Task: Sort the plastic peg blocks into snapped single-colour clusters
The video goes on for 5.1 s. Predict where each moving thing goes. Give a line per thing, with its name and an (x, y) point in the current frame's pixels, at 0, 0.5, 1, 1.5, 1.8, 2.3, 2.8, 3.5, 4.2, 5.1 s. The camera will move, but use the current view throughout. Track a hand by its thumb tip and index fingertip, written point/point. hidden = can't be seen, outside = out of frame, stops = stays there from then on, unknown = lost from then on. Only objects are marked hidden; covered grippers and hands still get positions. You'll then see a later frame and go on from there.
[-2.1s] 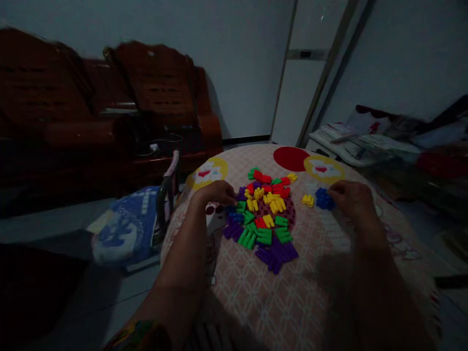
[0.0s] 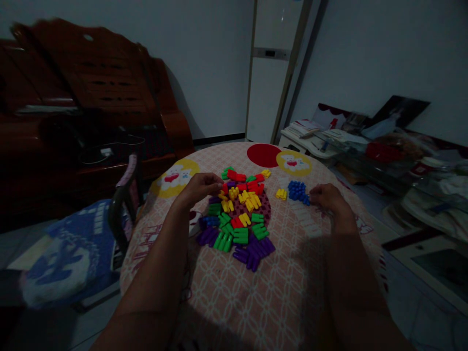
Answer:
blue peg block: (211, 222) (211, 222) (211, 222) (211, 222) (211, 222) (224, 207) (320, 184) (307, 192) (306, 193) hidden
purple peg block: (257, 250) (257, 250) (257, 250) (257, 250) (257, 250) (257, 250) (257, 250) (257, 250) (251, 248) (329, 191)
left hand: (226, 187)/(223, 185) (227, 188)/(224, 187) (227, 187)/(223, 188) (224, 199)/(222, 200) (220, 199)/(221, 201) (221, 190)/(222, 192) (221, 189)/(220, 192) (220, 189)/(219, 193) (210, 184)/(211, 186) (211, 185)/(211, 187)
right hand: (310, 198)/(309, 196) (312, 192)/(310, 198) (309, 187)/(308, 194) (309, 181)/(307, 186) (245, 211)/(244, 213) (226, 216)/(218, 214) (321, 186)/(323, 181) (312, 188)/(310, 190) (245, 254)/(249, 241) (329, 192)/(328, 188)

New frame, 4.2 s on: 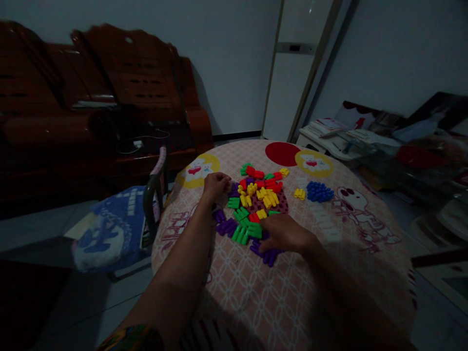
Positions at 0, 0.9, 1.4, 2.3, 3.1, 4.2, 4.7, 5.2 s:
purple peg block: (268, 243) (352, 194) (350, 193) (351, 191) hidden hidden (347, 194) (347, 194)
purple peg block: hidden (268, 234) (268, 234) (268, 234) (268, 234) (342, 187) (359, 198) (353, 196)
right hand: (262, 248)/(265, 236) (352, 196)/(350, 191) (348, 197)/(348, 190) (348, 194)/(349, 198) (329, 185)/(327, 187) (344, 182)/(345, 182) (365, 196)/(364, 196) (359, 196)/(355, 193)

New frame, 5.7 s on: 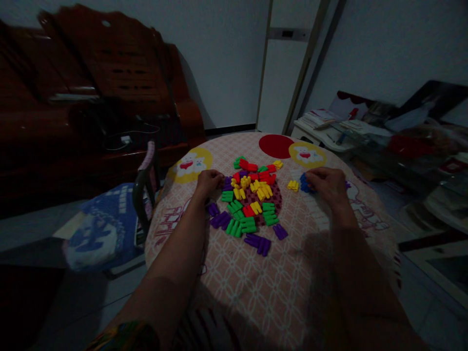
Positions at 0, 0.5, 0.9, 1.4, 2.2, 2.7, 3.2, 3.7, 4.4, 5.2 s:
purple peg block: (253, 240) (254, 239) (284, 194) (352, 186) (346, 190) stops
purple peg block: hidden hidden hidden hidden hidden hidden hidden hidden (247, 225) (252, 213)
right hand: (308, 174)/(304, 176) (258, 244)/(257, 239) (284, 201)/(289, 206) (344, 189)/(355, 191) (348, 196)/(349, 192) (345, 198)/(348, 195) (341, 196)/(346, 195) (276, 196)/(274, 194) (247, 230)/(248, 225) (257, 214)/(260, 211)

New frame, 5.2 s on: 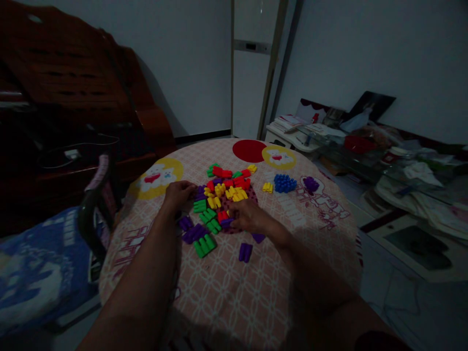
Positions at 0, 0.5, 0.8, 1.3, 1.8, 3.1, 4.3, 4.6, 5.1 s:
purple peg block: (227, 222) (322, 172) (319, 179) (316, 182) hidden hidden hidden hidden hidden
purple peg block: hidden hidden hidden hidden hidden (238, 225) (232, 226) (286, 181) (322, 189)
left hand: (196, 188)/(196, 190) (197, 188)/(196, 190) (197, 187)/(196, 191) (197, 188)/(196, 190) (198, 192)/(198, 192) (218, 184)/(223, 181) (222, 187)/(221, 192) (218, 187)/(219, 190) (217, 190)/(217, 185)
right hand: (233, 222)/(235, 219) (324, 172)/(324, 169) (324, 177)/(322, 173) (319, 179)/(315, 180) (304, 169)/(301, 169) (241, 204)/(241, 199) (235, 233)/(235, 225) (287, 178)/(292, 181) (325, 185)/(324, 186)

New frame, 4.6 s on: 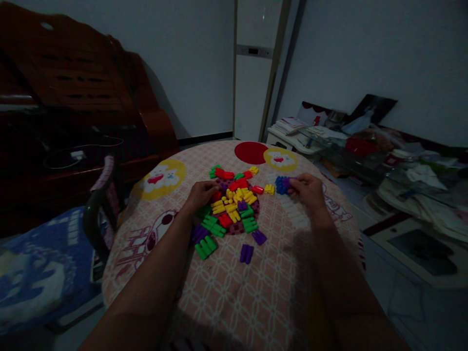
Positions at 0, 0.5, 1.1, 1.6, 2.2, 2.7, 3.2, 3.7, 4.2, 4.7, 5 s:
purple peg block: (287, 182) (323, 190) (320, 187) (320, 187) (320, 187) hidden hidden hidden hidden hidden hidden
purple peg block: (222, 187) (222, 189) (222, 181) (248, 193) (252, 201) (339, 178) (323, 186) stops
left hand: (220, 188)/(220, 191) (219, 192)/(219, 187) (221, 184)/(219, 177) (246, 191)/(243, 186) (251, 194)/(243, 194) (239, 186)/(235, 188) (242, 188)/(236, 192) (238, 186)/(233, 189) (228, 182)/(225, 184) (214, 186)/(215, 186) (215, 192)/(214, 194)
right hand: (288, 180)/(293, 183) (327, 187)/(325, 188) (331, 180)/(327, 181) (250, 188)/(247, 190) (248, 208)/(246, 197) (332, 180)/(333, 177) (328, 180)/(324, 183) (326, 178)/(324, 181) (332, 176)/(328, 179) (247, 223)/(254, 223) (257, 235)/(255, 225)

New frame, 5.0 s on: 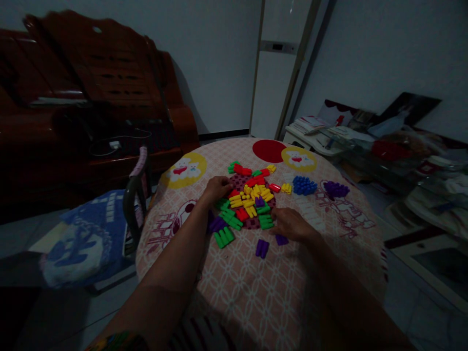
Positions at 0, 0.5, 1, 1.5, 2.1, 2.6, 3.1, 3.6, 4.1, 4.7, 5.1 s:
purple peg block: (282, 238) (295, 236) (333, 192) (331, 188) (331, 192) hidden hidden hidden hidden hidden hidden
purple peg block: (260, 202) (260, 202) (260, 202) (260, 202) (260, 202) (260, 202) (249, 200) (251, 203) (310, 180) (335, 193) (333, 192)
right hand: (271, 232)/(270, 221) (283, 234)/(287, 231) (336, 193)/(334, 193) (334, 190)/(333, 189) (263, 208)/(264, 208) (260, 201)/(262, 204) (251, 209)/(244, 203) (249, 207)/(245, 204) (314, 180)/(311, 180) (340, 198)/(337, 195) (341, 194)/(339, 191)

